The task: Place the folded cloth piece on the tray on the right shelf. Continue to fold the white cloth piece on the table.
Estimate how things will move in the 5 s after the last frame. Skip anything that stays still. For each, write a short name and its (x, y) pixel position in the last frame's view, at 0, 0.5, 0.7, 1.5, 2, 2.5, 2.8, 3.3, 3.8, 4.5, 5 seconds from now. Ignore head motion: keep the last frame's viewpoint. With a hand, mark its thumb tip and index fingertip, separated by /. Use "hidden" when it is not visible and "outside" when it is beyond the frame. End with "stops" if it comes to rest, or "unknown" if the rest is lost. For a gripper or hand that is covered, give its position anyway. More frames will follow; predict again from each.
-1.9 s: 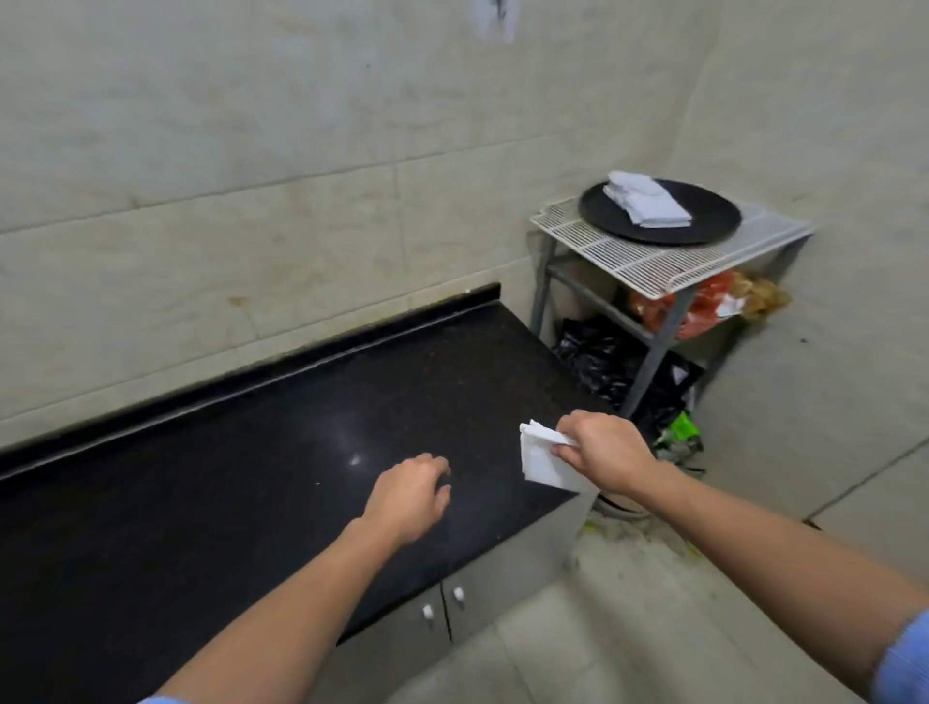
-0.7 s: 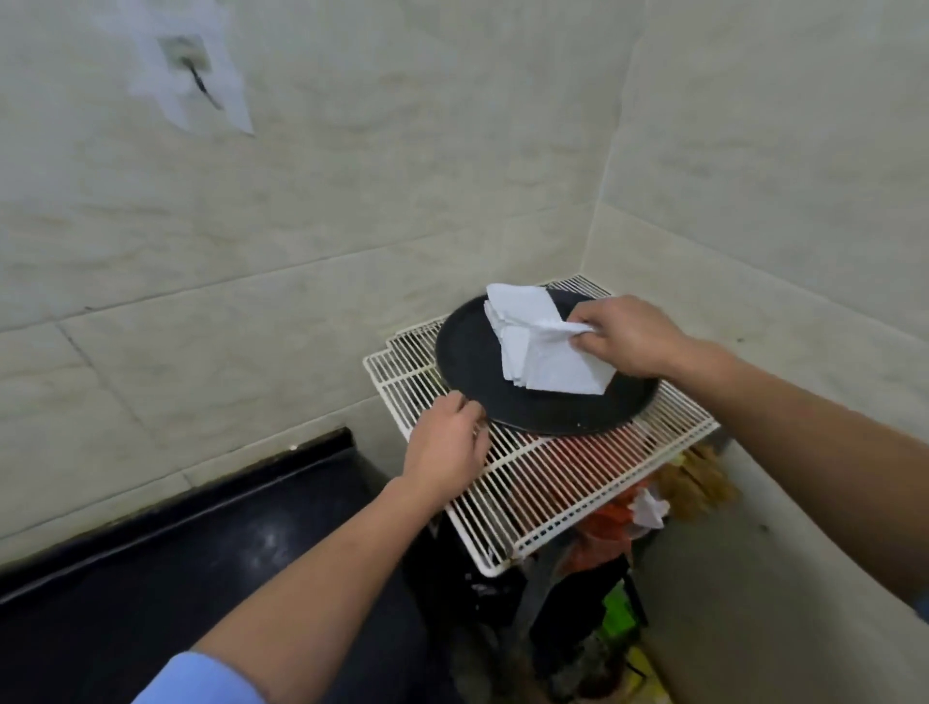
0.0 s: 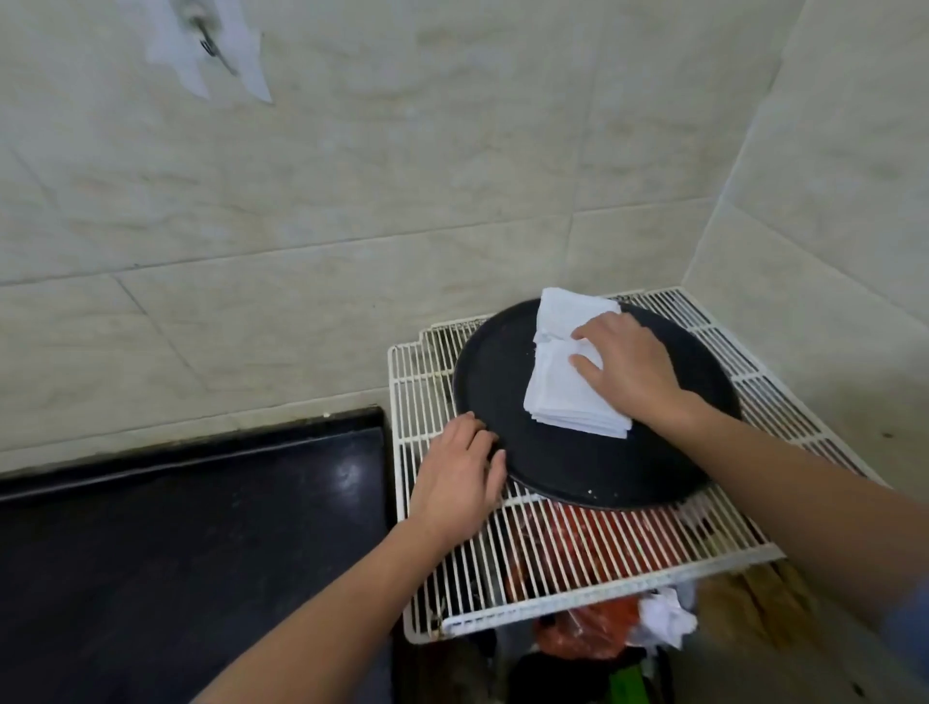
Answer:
left hand: (503, 449)/(499, 444) (501, 451)/(497, 448) (484, 456)/(479, 436) outside unknown
right hand: (575, 355)/(577, 333) (550, 402)/(549, 362) (535, 397)/(538, 364) outside outside unknown

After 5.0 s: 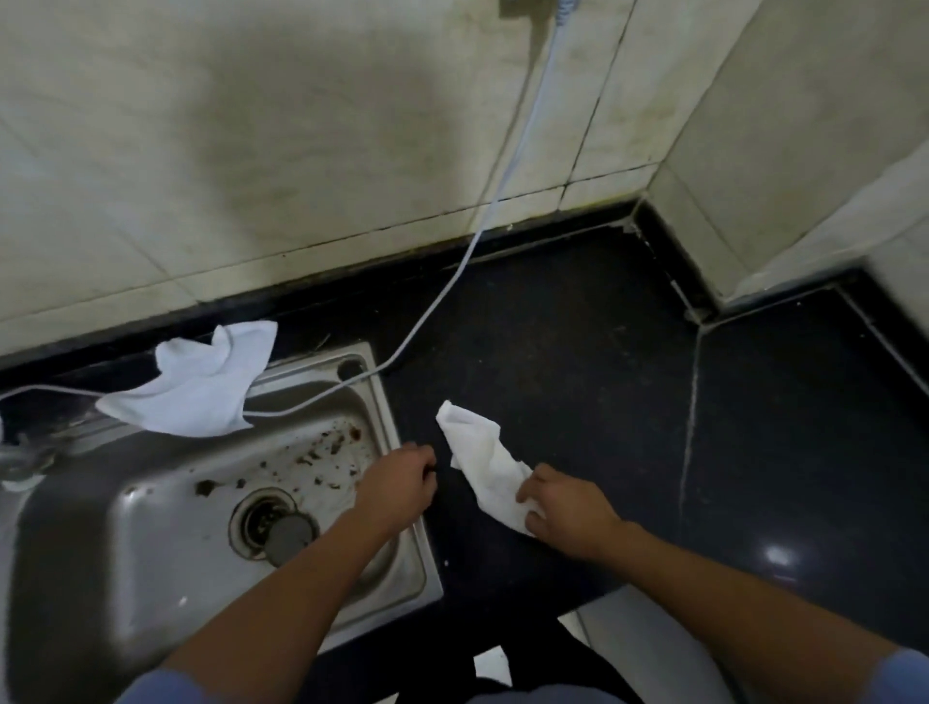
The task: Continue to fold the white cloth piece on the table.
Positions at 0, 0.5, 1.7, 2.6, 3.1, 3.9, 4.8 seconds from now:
white cloth: (486, 462) (513, 454) (531, 442) (527, 434) (528, 436) (529, 470) (521, 453)
left hand: (430, 470)/(432, 463) (463, 464)/(467, 441) (457, 420)/(443, 402) (469, 475)/(470, 464) (502, 459)/(501, 450) (475, 509)/(461, 532) (469, 495)/(461, 492)
right hand: (527, 510)/(516, 489) (566, 478)/(568, 469) (583, 404)/(594, 397) (606, 465)/(597, 460) (598, 496)/(589, 472) (606, 479)/(600, 476) (573, 474)/(575, 476)

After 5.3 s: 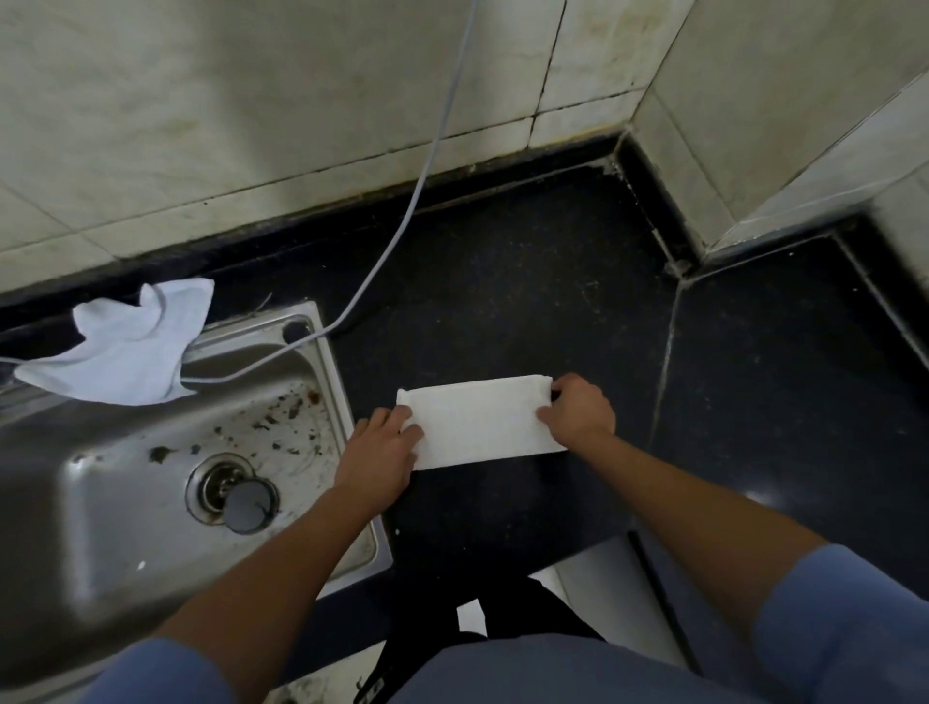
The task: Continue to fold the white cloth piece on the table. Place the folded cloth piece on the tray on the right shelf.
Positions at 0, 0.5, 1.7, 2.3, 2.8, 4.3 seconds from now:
white cloth: (479, 421) (429, 431) (433, 428) (467, 447) outside hidden
left hand: (406, 466)/(409, 443) (352, 476)/(361, 452) (387, 466)/(379, 421) (330, 492)/(330, 475) (576, 597)/(565, 579) unknown
right hand: (541, 409)/(557, 393) (444, 417)/(452, 401) (433, 417)/(437, 371) (457, 427)/(465, 416) outside unknown

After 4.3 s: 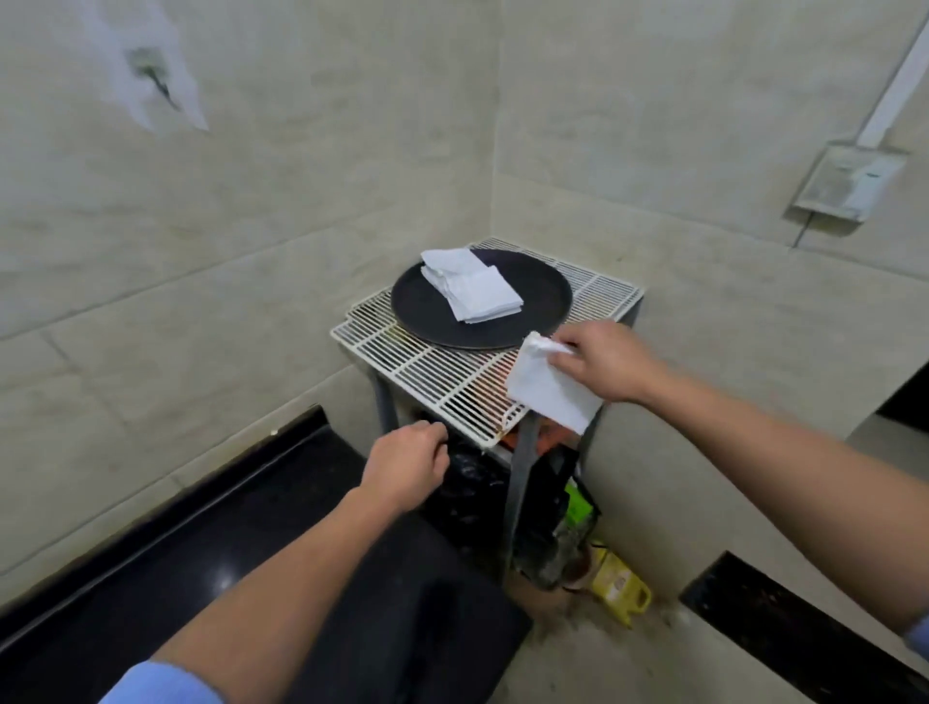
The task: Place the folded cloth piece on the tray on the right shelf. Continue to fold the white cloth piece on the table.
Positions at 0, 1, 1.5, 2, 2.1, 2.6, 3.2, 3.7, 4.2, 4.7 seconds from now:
white cloth: (550, 386) (458, 256) (458, 257) (470, 255) (470, 255) hidden hidden hidden hidden hidden
left hand: (447, 444)/(442, 447) (450, 324)/(429, 319) (449, 326)/(432, 326) (380, 431)/(366, 432) (344, 531)/(330, 540) unknown
right hand: (549, 357)/(566, 363) (445, 246)/(444, 246) (432, 268)/(425, 256) (382, 304)/(379, 301) (350, 366)/(347, 362) outside unknown

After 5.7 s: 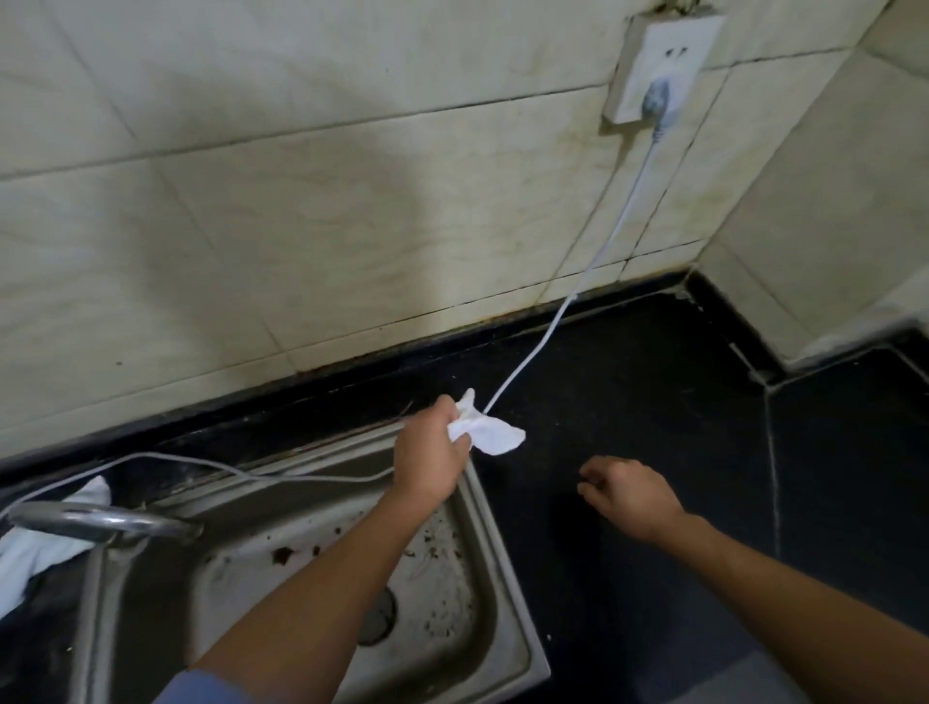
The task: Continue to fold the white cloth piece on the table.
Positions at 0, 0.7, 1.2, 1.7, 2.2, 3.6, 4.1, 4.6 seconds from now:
white cloth: (482, 427) (602, 536) (622, 531) (625, 545) (633, 497) (644, 544) (635, 525) (631, 520)
left hand: (459, 435)/(453, 431) (597, 543)/(582, 523) (557, 517)/(549, 527) (582, 531)/(551, 501) (613, 497)/(562, 474) (615, 608)/(618, 607) (571, 497)/(576, 497) (606, 541)/(598, 544)
right hand: (578, 484)/(577, 473) (674, 517)/(663, 502) (716, 536)/(718, 536) (678, 508)/(678, 495) (705, 472)/(703, 459) (737, 603)/(740, 611) (703, 484)/(701, 481) (696, 546)/(692, 547)

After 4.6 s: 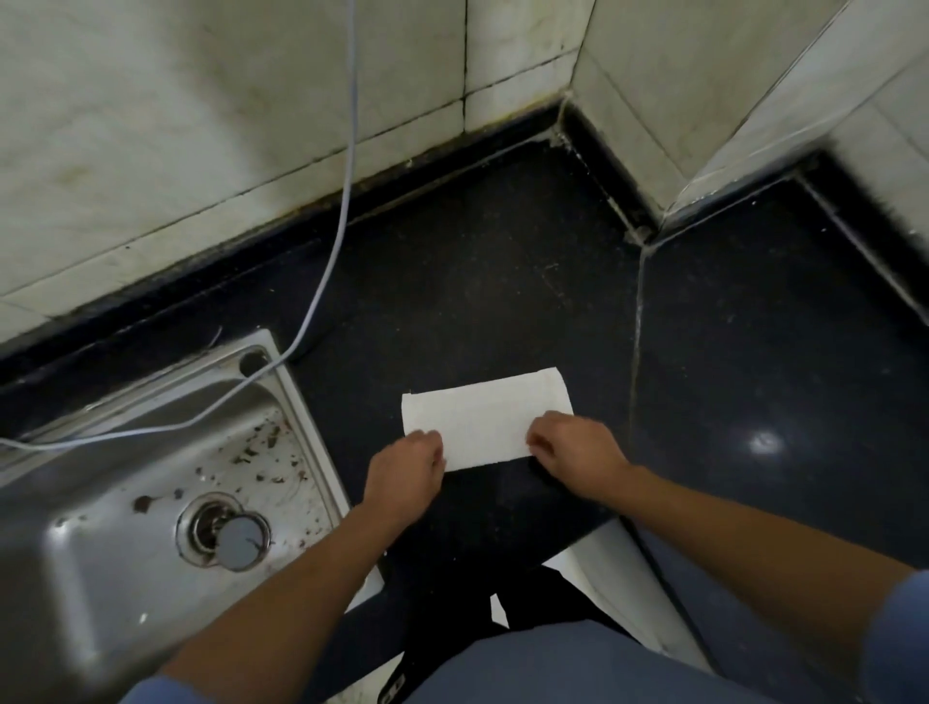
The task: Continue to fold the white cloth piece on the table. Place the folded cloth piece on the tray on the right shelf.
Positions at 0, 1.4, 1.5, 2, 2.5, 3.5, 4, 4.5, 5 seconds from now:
white cloth: (485, 420) (454, 426) (454, 426) (458, 428) (460, 435) outside outside outside hidden
left hand: (440, 452)/(433, 456) (368, 490)/(359, 471) (370, 484)/(363, 467) (433, 456)/(431, 409) (375, 530)/(360, 488) (611, 614)/(618, 589) outside outside unknown
right hand: (534, 443)/(534, 443) (423, 447)/(440, 418) (412, 449)/(437, 423) (489, 444)/(485, 393) (462, 419)/(456, 387) outside outside unknown

